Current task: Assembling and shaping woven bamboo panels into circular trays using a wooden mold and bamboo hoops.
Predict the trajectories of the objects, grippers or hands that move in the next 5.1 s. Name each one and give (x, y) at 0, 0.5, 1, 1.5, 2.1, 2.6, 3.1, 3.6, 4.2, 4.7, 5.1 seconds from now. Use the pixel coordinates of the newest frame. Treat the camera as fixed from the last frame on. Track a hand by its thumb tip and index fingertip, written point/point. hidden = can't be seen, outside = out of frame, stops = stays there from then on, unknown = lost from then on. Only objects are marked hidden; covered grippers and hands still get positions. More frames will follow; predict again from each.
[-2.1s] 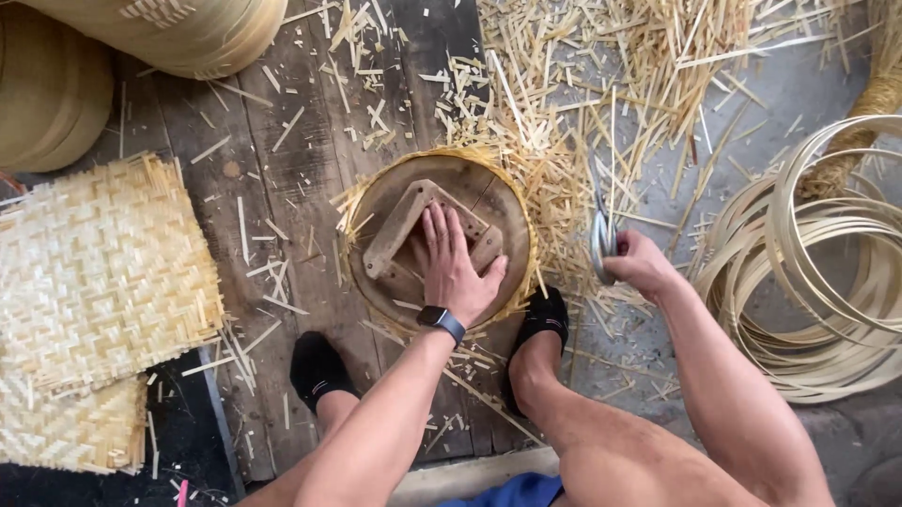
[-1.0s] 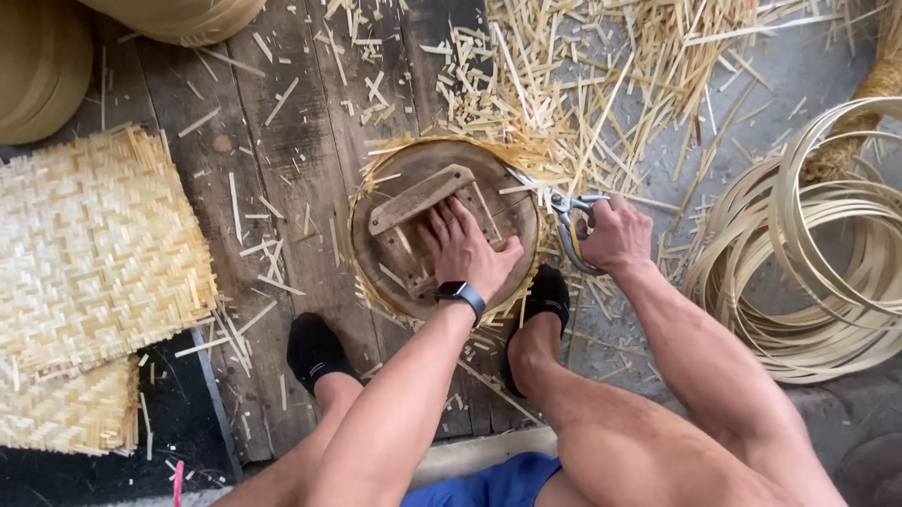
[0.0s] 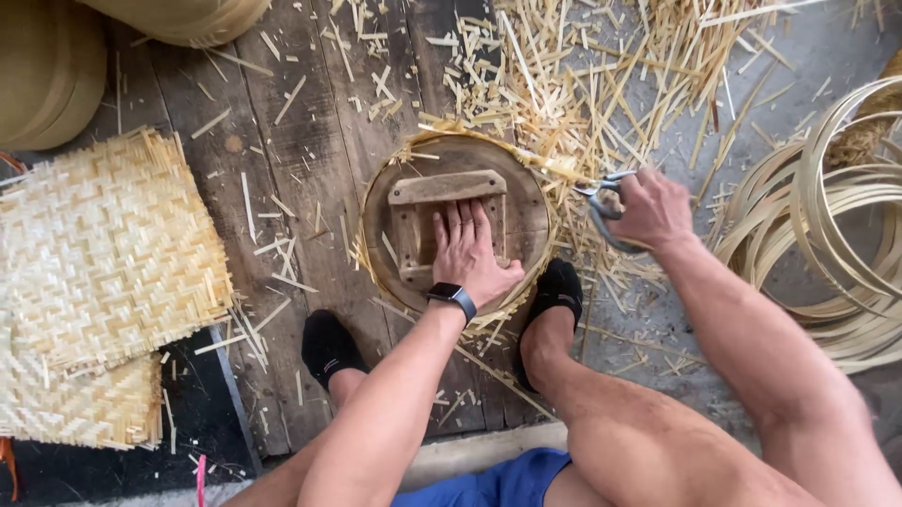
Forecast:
metal scissors: (591, 192) (569, 176) (555, 175) (569, 187) (538, 177) (538, 167) (541, 173) (542, 164) (573, 175) stops
left hand: (516, 265)/(470, 197) (495, 289)/(480, 211) (472, 307)/(486, 226) (519, 233)/(445, 183) (505, 264)/(473, 186) (488, 274)/(489, 192) (472, 286)/(501, 224) (514, 245)/(463, 193) (481, 282)/(481, 212) (460, 299)/(486, 232) (440, 305)/(488, 240)
right hand: (596, 209)/(627, 197) (578, 205)/(609, 170) (560, 198)/(596, 164) (574, 213)/(608, 190) (557, 210)/(585, 173) (553, 192)/(580, 169) (572, 191)/(585, 181) (555, 191)/(588, 181) (602, 194)/(618, 186) stops

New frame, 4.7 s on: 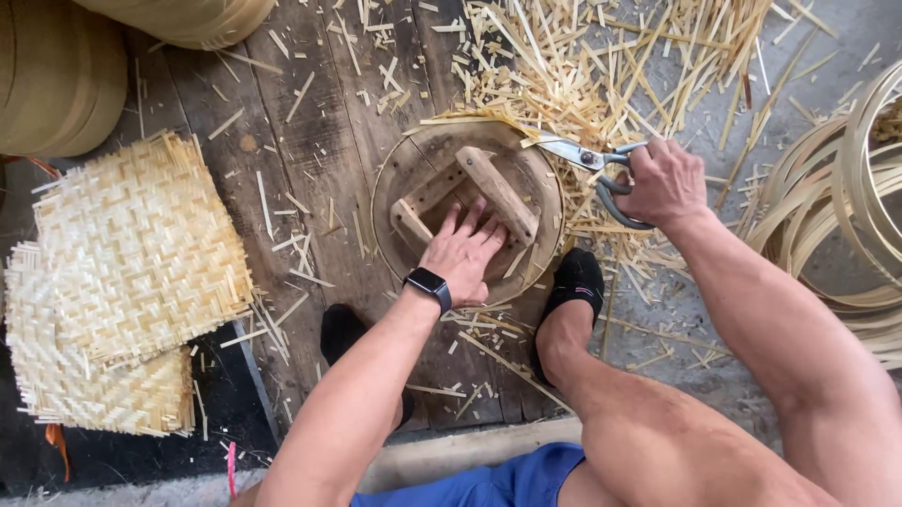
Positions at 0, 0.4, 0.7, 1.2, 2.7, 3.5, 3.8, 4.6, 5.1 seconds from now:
metal scissors: (592, 159) (592, 157) (570, 148) (560, 141) (641, 166) stops
round wooden mold: (468, 211) (470, 210) (473, 214) (476, 222) (488, 217) (488, 212) (478, 191) (503, 188) (688, 226)
round woven bamboo tray: (468, 211) (470, 210) (473, 214) (475, 222) (486, 218) (490, 211) (479, 190) (476, 163) (481, 212)
left hand: (479, 291)/(504, 223) (460, 298)/(507, 231) (469, 281)/(505, 242) (455, 301)/(491, 266) (413, 172)/(407, 171) (406, 252)/(405, 254) (436, 275)/(431, 273) (444, 274)/(417, 231) (425, 271)/(434, 276)
right hand: (623, 182)/(640, 167) (630, 180)/(642, 170) (582, 178)/(613, 154) (578, 175)/(612, 150) (574, 232)/(577, 235) (571, 239)/(570, 239) (559, 240)/(560, 242) (519, 196)/(507, 180) (772, 247)/(734, 184)

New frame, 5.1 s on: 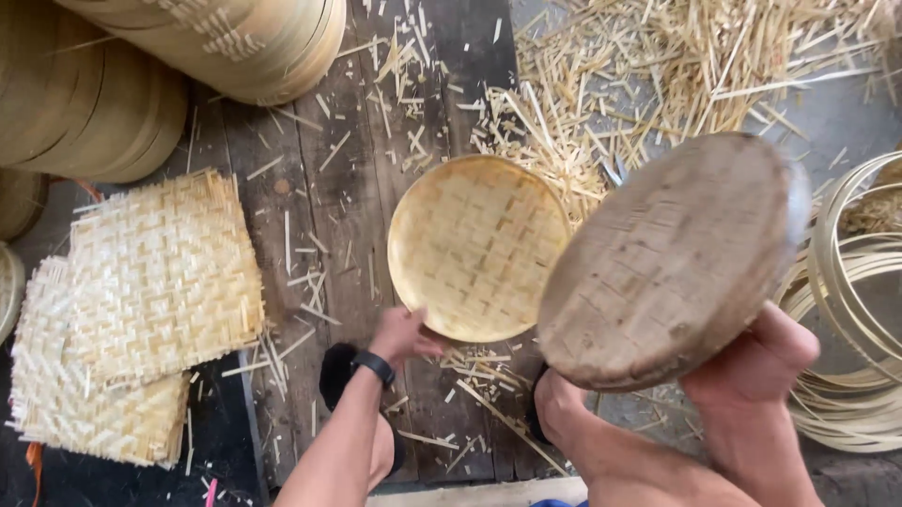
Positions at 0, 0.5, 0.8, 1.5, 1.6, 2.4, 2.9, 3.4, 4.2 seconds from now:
round wooden mold: (669, 262) (701, 264) (540, 245) (466, 221) stops
square woven bamboo panel: (166, 277) (166, 277) (166, 277) (151, 271) (152, 267) (156, 265) (267, 238) (485, 231) (535, 244)
left hand: (421, 300)/(428, 307) (495, 142)/(488, 143) (440, 234)/(454, 243) (255, 266)/(246, 270) (222, 268)/(224, 264) (217, 249)/(217, 252) (345, 313)/(348, 291) (399, 256)/(358, 245) (507, 335)/(505, 332)
right hand: (739, 287)/(707, 234) (785, 300)/(737, 257) (648, 231)/(604, 214) (562, 265)/(551, 270) (564, 265)/(552, 270) (569, 281)/(560, 285) (606, 232)/(586, 237) (570, 239)/(577, 232) (487, 291)/(469, 253)

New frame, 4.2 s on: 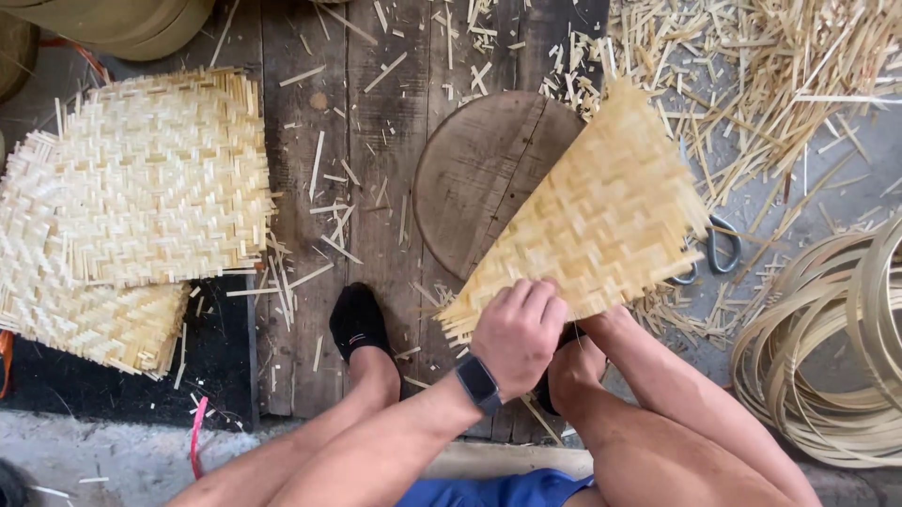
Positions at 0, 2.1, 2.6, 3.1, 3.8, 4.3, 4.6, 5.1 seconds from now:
square woven bamboo panel: (592, 218) (535, 167) stops
thin bamboo hoop: hidden hidden hidden hidden (668, 159) (643, 234) (662, 347) (641, 258)
left hand: (550, 307)/(550, 303) (494, 151)/(444, 99) (493, 178)/(470, 143) (551, 191)/(537, 165) (474, 114)/(489, 141) (494, 131)/(538, 159) (531, 135)/(564, 249) (518, 154)/(534, 223)

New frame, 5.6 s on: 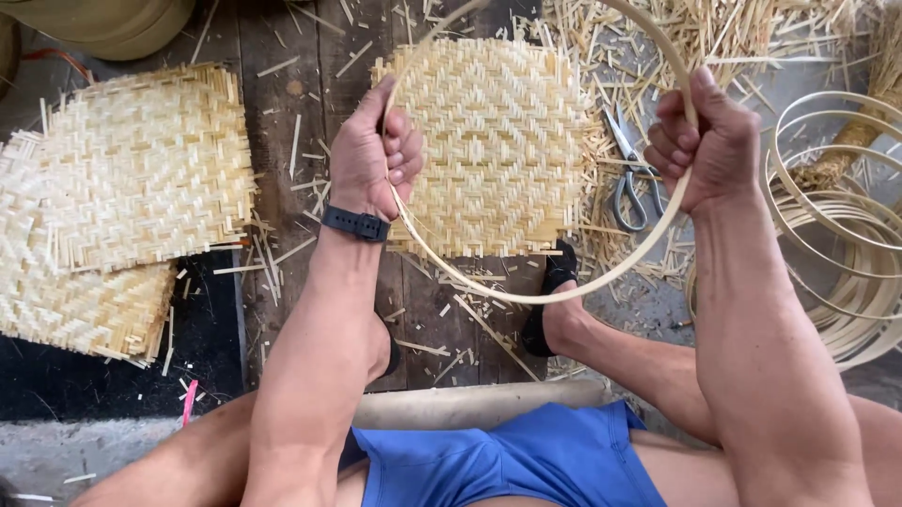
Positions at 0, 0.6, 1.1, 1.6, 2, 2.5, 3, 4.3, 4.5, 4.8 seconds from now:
square woven bamboo panel: (482, 146) (482, 146) (482, 146) (482, 146) (482, 146) (482, 146) (477, 110) (478, 124) (482, 113) (482, 113)
thin bamboo hoop: (540, 141) (465, 117) (465, 122) (467, 135) (466, 137) (463, 129) (476, 75) (481, 121) stops
left hand: (385, 78)/(395, 121) (368, 144)/(359, 147) (372, 150)/(361, 143) (376, 157)/(368, 158) (379, 157)/(369, 155) (374, 154)/(362, 151) (461, 33)/(455, 42) (404, 74)/(402, 109) (375, 76)/(384, 108) (348, 105)/(356, 130)
right hand: (708, 66)/(670, 106) (566, 130)/(569, 91) (562, 136)/(563, 125) (563, 138)/(560, 140) (561, 136)/(560, 139) (557, 135)/(560, 135) (434, 220)/(440, 163) (539, 77)/(533, 113) (558, 74)/(559, 92) (676, 51)/(679, 86)

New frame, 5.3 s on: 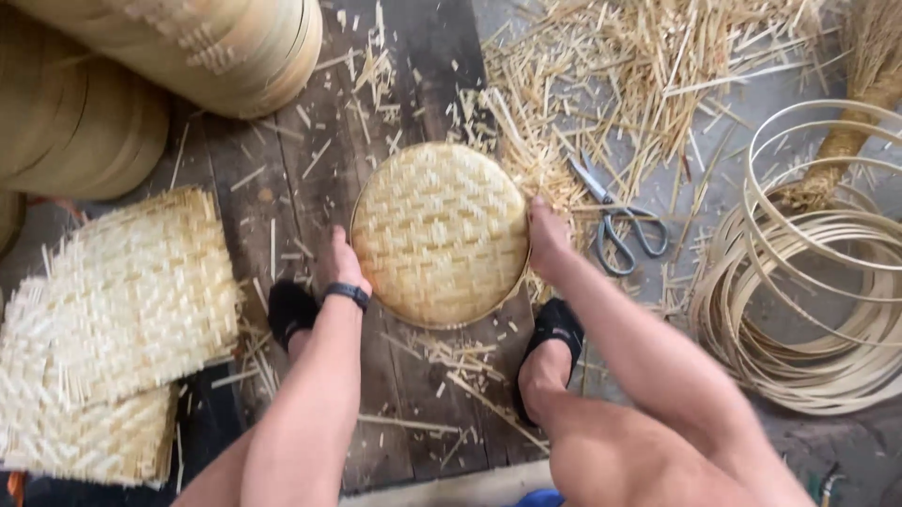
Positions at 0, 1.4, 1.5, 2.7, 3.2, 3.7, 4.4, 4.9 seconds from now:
metal scissors: (610, 206) (609, 234) (605, 242) (561, 215) (571, 195) (556, 208) stops
left hand: (334, 220)/(345, 228) (512, 251)/(469, 205) (513, 226)/(445, 209) (524, 270)/(482, 215) (506, 302)/(487, 224) (488, 297)/(483, 238) (499, 223)/(423, 206) (503, 238)/(434, 202)
right hand: (535, 194)/(516, 216) (604, 275)/(600, 258) (591, 289)/(586, 263) (566, 227)/(579, 205) (577, 217)/(606, 216) (569, 224)/(587, 206) (565, 235)/(571, 223) (566, 225)/(583, 220)

